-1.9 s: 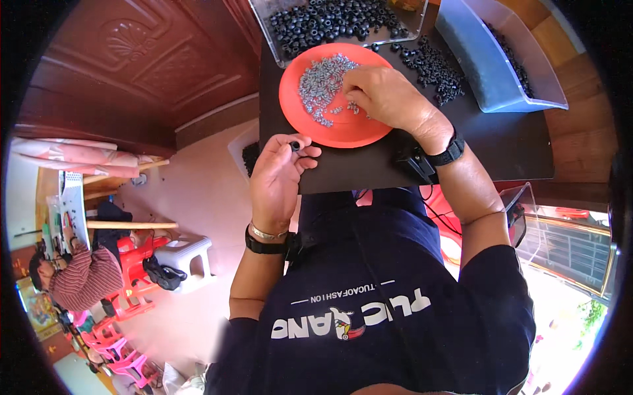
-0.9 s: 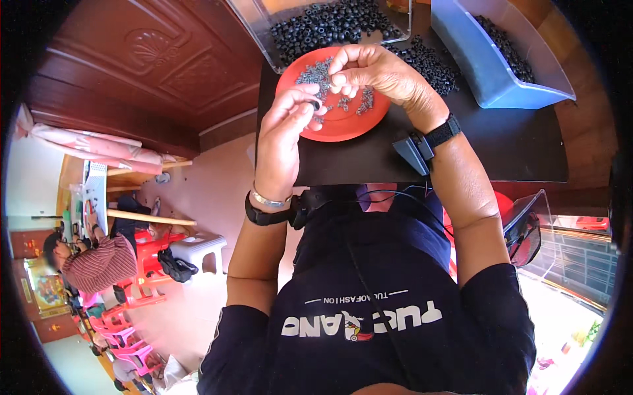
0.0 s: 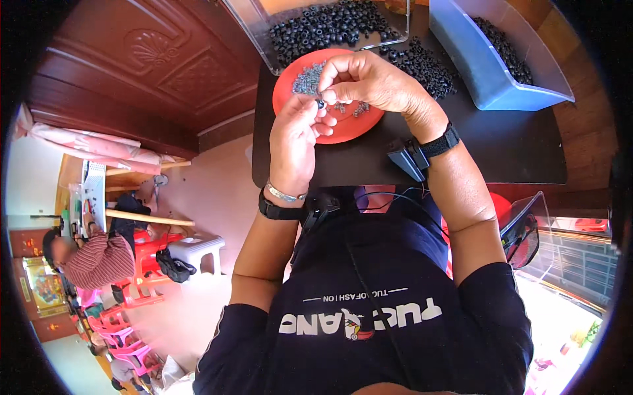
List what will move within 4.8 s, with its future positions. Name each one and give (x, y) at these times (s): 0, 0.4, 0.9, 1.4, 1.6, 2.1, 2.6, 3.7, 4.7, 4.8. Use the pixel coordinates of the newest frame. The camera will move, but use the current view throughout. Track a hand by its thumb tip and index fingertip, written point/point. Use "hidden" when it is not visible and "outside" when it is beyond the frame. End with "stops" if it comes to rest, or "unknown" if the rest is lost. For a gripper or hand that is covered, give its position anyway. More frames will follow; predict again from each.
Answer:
black plastic cap: (320, 104) (321, 109) (316, 102) (301, 114) (297, 124) (299, 141) (300, 145) (294, 146) (336, 130) (340, 131)
small black plastic insert: hidden hidden hidden hidden hidden hidden (402, 64) (413, 64) (381, 94) (368, 109)
left hand: (308, 102)/(320, 103) (308, 103)/(322, 107) (302, 99)/(323, 99) (289, 115)/(305, 116) (284, 125)/(300, 126) (291, 141)/(305, 144) (289, 144)/(307, 146) (285, 147)/(301, 148) (317, 127)/(339, 130) (321, 128)/(343, 131)
right hand: (325, 97)/(324, 95) (321, 103)/(322, 100) (322, 105)/(312, 98) (343, 72)/(335, 66) (402, 41)/(399, 35) (409, 78)/(410, 74) (408, 68)/(401, 62) (416, 67)/(404, 59) (391, 98)/(382, 84) (377, 112)/(368, 98)

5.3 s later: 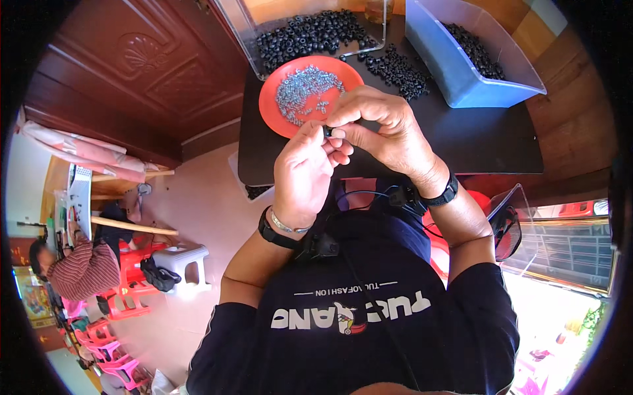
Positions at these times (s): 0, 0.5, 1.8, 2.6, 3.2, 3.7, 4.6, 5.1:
black plastic cap: hidden hidden hidden hidden (343, 131) (334, 141) (337, 156) (333, 157)
left hand: (310, 126)/(327, 130) (319, 123)/(335, 120) (315, 132)/(337, 133) (297, 142)/(315, 146) (322, 129)/(341, 127) (317, 139)/(332, 136) (323, 152)/(338, 148) (321, 154)/(335, 151)
right hand: (338, 134)/(332, 123) (338, 141)/(336, 120) (431, 70)/(438, 53) (370, 61)/(376, 58) (345, 145)/(338, 111) (340, 153)/(337, 131) (338, 167)/(332, 147) (336, 168)/(333, 150)

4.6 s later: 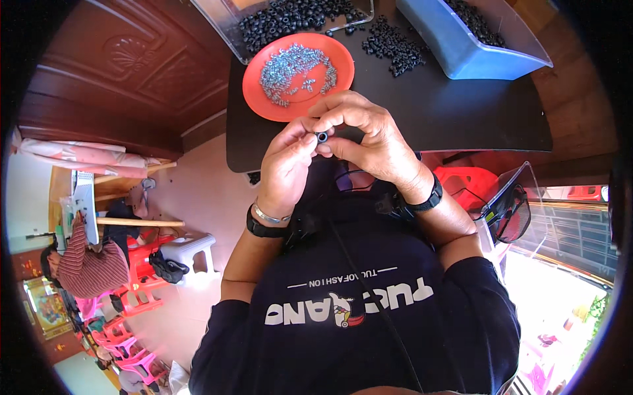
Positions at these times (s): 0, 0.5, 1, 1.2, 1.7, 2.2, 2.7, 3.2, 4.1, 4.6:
black plastic cap: (322, 136) (319, 138) (319, 135) (319, 137) (321, 139) (317, 142) (312, 143) (271, 120) (273, 26) (300, 33)
left hand: (307, 134)/(324, 127) (305, 135)/(321, 131) (304, 132)/(316, 134) (303, 134)/(313, 136) (306, 138)/(322, 133) (306, 141)/(322, 136) (295, 140)/(315, 135) (258, 124)/(275, 123) (261, 29)/(277, 28) (289, 34)/(303, 34)
right hand: (325, 148)/(315, 127) (323, 149)/(317, 130) (321, 146)/(319, 125) (322, 149)/(315, 129) (324, 149)/(319, 129) (322, 156)/(314, 134) (319, 150)/(314, 130) (316, 87)/(310, 80) (318, 31)/(310, 30) (315, 33)/(309, 30)

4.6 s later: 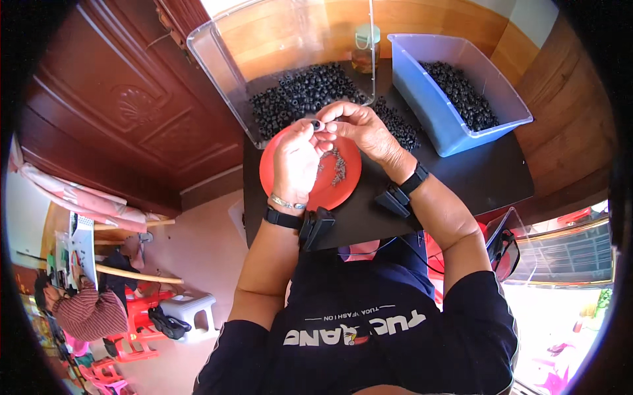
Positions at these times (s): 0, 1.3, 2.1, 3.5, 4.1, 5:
right hand: (329, 125)/(323, 121) (329, 123)/(325, 121) (329, 126)/(331, 120) (326, 138)/(321, 120) (323, 138)/(321, 129) (330, 127)/(321, 122)

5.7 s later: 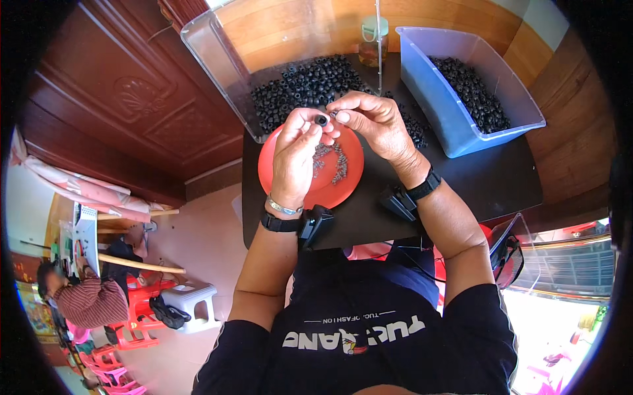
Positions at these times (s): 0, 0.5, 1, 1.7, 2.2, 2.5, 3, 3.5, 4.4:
right hand: (338, 117)/(329, 110) (338, 121)/(329, 114) (334, 121)/(329, 112) (330, 129)/(325, 116) (327, 136)/(324, 115) (330, 126)/(324, 119) (326, 137)/(320, 117) stops

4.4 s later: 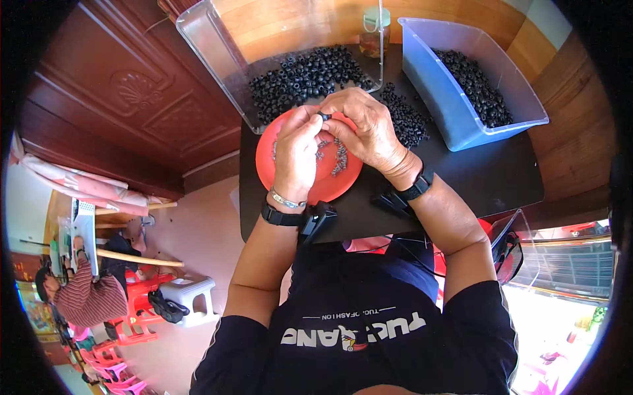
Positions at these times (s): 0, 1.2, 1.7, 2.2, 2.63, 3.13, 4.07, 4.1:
left hand: (314, 115)/(327, 110) (307, 113)/(318, 117) (311, 117)/(321, 122) (306, 112)/(313, 116) (313, 114)/(319, 118) stops
right hand: (328, 124)/(329, 110) (325, 122)/(323, 111) (329, 124)/(321, 112) (321, 123)/(318, 120) (322, 118)/(319, 118) (322, 120)/(315, 113) (323, 118)/(323, 116) (324, 118)/(324, 115)

